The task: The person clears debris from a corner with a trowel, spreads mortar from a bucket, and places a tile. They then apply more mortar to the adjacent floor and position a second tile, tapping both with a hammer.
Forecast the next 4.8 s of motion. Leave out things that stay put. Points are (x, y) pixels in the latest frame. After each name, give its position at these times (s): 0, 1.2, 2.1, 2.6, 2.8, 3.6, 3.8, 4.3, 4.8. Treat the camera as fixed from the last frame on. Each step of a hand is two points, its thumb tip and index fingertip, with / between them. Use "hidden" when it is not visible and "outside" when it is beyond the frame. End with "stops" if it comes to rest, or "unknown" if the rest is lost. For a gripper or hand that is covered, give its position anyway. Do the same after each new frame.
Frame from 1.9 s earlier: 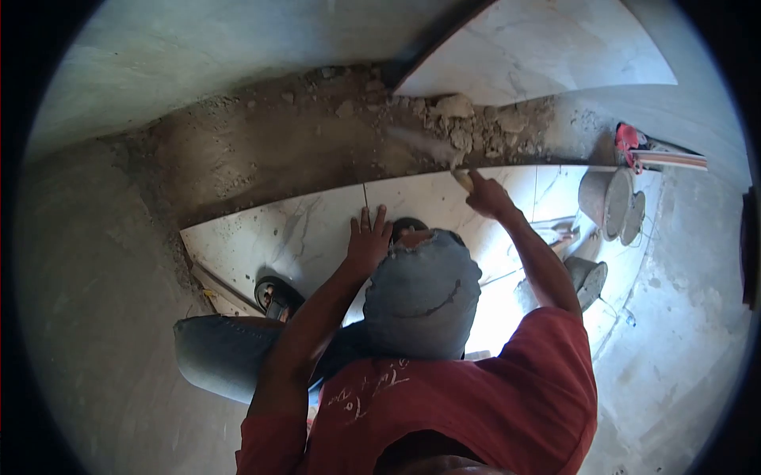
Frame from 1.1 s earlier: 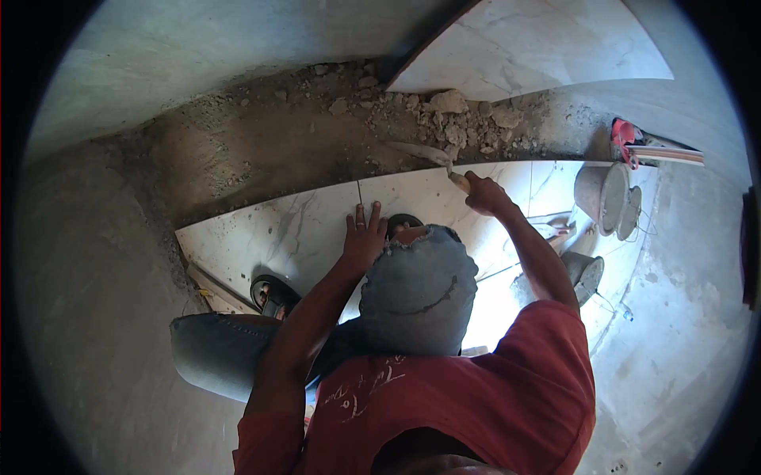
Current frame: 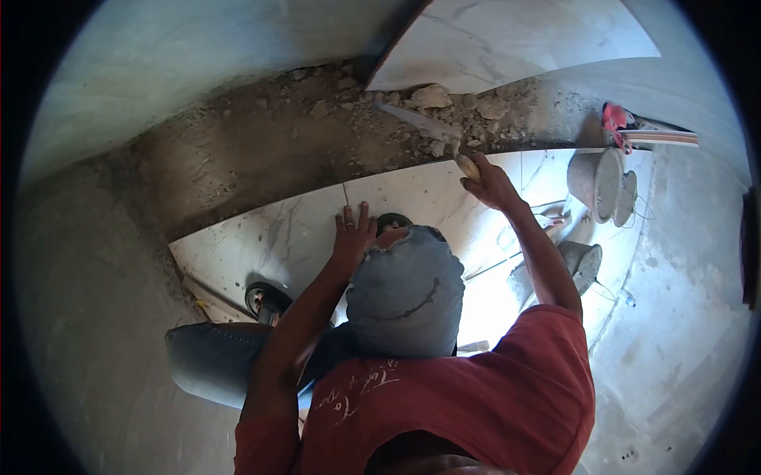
metal trowel with wooden handle: (433, 127) (433, 142) (425, 147) (428, 150) (429, 134) (424, 142) (432, 152) (436, 130) (434, 139)
left hand: (370, 231)/(371, 213) (337, 216)/(332, 179) stops

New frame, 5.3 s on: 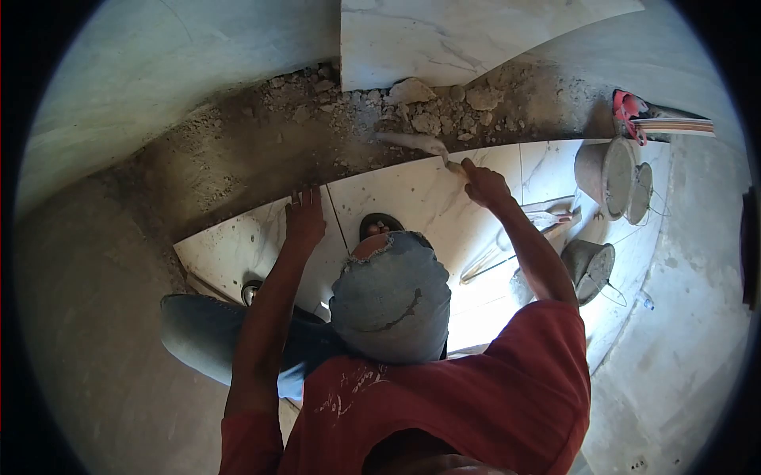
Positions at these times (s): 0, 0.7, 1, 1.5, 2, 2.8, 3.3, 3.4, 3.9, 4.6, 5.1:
metal trowel with wooden handle: (423, 144) (419, 137) (420, 126) (420, 137) (424, 148) (420, 137) (425, 141) (423, 138) (419, 137) (400, 142) (391, 160)
right hand: (472, 179)/(467, 167) (471, 174)/(466, 159) (468, 176)/(464, 159) (471, 177)/(468, 163) (469, 173)/(468, 157) (475, 177)/(467, 161) (479, 172)/(472, 155) (478, 175)/(470, 158) (473, 174)/(468, 155) (455, 180)/(448, 163) (451, 188)/(442, 170)

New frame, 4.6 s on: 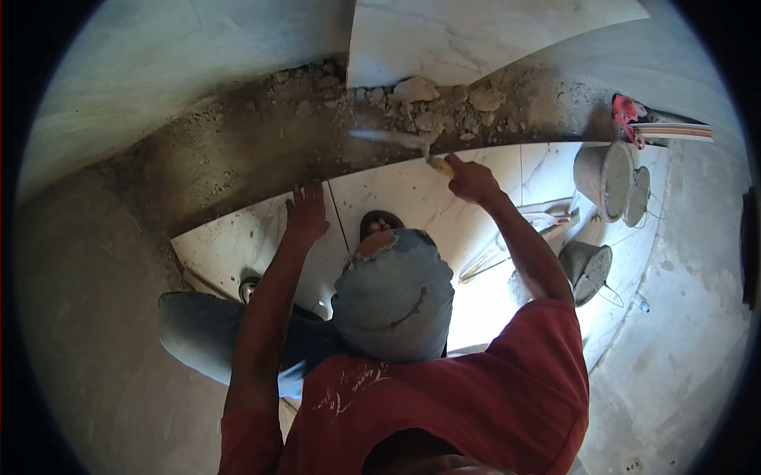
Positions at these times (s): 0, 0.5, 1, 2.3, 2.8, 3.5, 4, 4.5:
metal trowel with wooden handle: (403, 140) (394, 158) (407, 156) (396, 138) (560, 148) (557, 131) (545, 127) (538, 129)
left hand: (325, 222)/(316, 178) (325, 223)/(316, 177) (326, 222)/(317, 177) (305, 61)/(297, 37) unknown
right hand: (457, 178)/(451, 162) (453, 186)/(445, 168) (472, 179)/(467, 164) (418, 192)/(429, 178) (543, 165)/(539, 167) (526, 152)/(538, 153) stops

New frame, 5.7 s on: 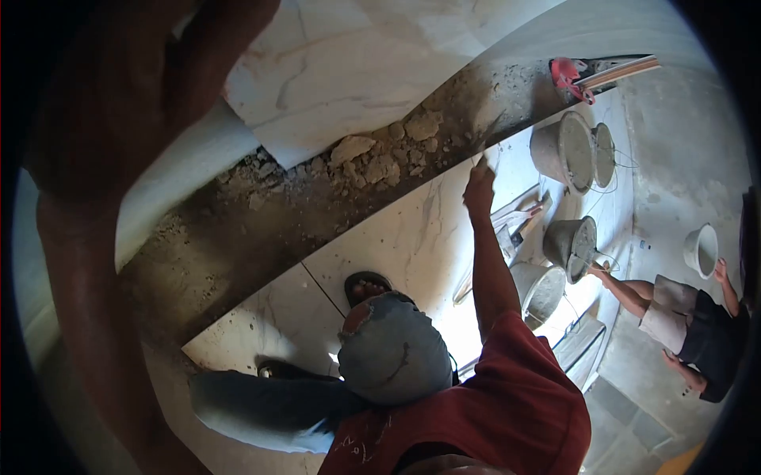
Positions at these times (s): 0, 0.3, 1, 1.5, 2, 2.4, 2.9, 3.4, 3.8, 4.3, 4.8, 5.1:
metal trowel with wooden handle: (487, 133) (492, 130) (478, 137) (480, 138) (425, 227) (495, 221) (439, 226) (591, 83) (598, 72) hidden (44, 258) (52, 220)
loose white marble-pattern tile: (351, 62) (351, 62) (351, 62) (351, 62) (351, 62) (351, 62) (351, 62) (364, 57) (391, 108) (66, 303) (95, 344) (102, 292)
left hand: outside outside outside outside (368, 219)/(394, 165) (382, 230)/(376, 219) (312, 175)/(292, 158) (267, 125)/(251, 125) (273, 181)/(254, 183) (77, 394)/(64, 368) (88, 366)/(83, 351) (87, 354)/(85, 339)
right hand: (473, 166)/(487, 162) (470, 165)/(484, 162) (468, 175)/(478, 165) (457, 188)/(466, 182) (447, 282)/(458, 267) (487, 259)/(504, 240) (441, 267)/(451, 258) (509, 67)/(507, 49) (512, 88)/(508, 69) (220, 255)/(234, 130) (100, 333)/(93, 299) (113, 311)/(117, 275)

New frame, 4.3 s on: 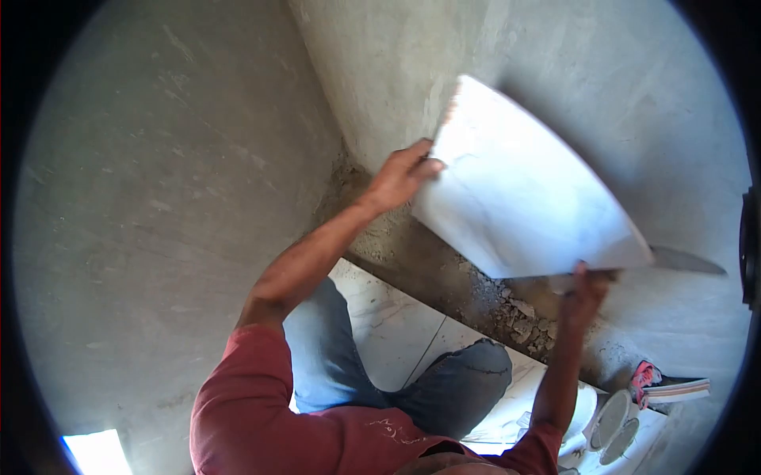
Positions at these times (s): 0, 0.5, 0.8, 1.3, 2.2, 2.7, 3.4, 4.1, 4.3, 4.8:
metal trowel with wooden handle: (668, 260) (484, 144) (503, 152) (558, 363) (475, 286) (461, 261) (493, 306) (494, 315) (489, 304) (566, 406)
loose white marble-pattern tile: (523, 190) (386, 166) (394, 166) (385, 158) stops
left hand: (441, 164)/(442, 152) (336, 148)/(337, 143) (339, 148)/(339, 143) (346, 141)/(341, 137) (444, 336)/(444, 340) (445, 341)/(447, 347) (451, 352)/(457, 353) (450, 357)/(449, 356) stops
right hand: (577, 261)/(588, 251) (436, 184)/(448, 176) (464, 199)/(471, 198) (522, 371)/(535, 372) (475, 307)/(477, 307) (466, 287)/(466, 292) (495, 329)/(497, 331) (508, 337)/(516, 336) (496, 328)/(505, 328) (540, 414)/(550, 415)

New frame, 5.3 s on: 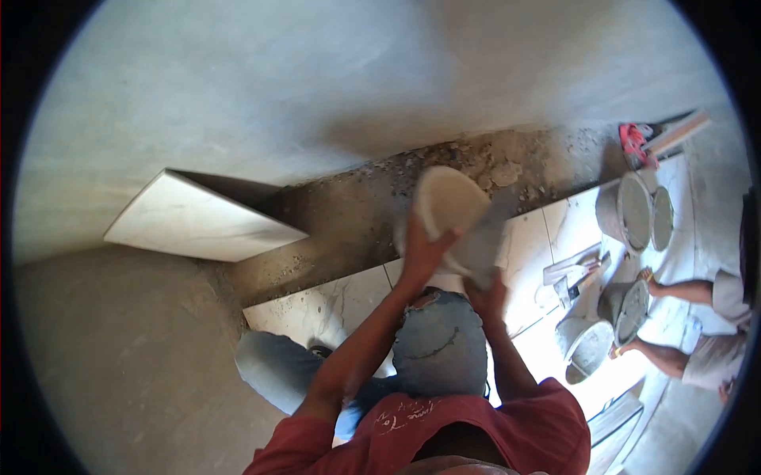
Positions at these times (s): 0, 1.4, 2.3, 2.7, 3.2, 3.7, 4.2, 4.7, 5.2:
metal trowel with wooden handle: (480, 249) (395, 222) (532, 190) (597, 172) (556, 159) (509, 174) (488, 183) (425, 201) (457, 187)
white plastic bucket: (445, 221) (356, 218) (365, 218) (368, 217) (367, 217) (369, 216) (366, 219) (357, 220) (356, 221)
left hand: (446, 225)/(414, 198) (351, 192)/(344, 170) (348, 193)/(340, 174) (349, 193)/(340, 173) (348, 194)/(338, 176) (350, 192)/(341, 174) (349, 192)/(338, 173) (348, 190)/(334, 174) (347, 176)/(333, 173)
right hand: (467, 276)/(482, 263) (420, 264)/(420, 237) (513, 214)/(532, 202) (563, 178)/(567, 179) (548, 180)/(551, 182) (510, 195)/(508, 193) (497, 207)/(505, 199) (446, 225)/(449, 218) (459, 230)/(470, 215)

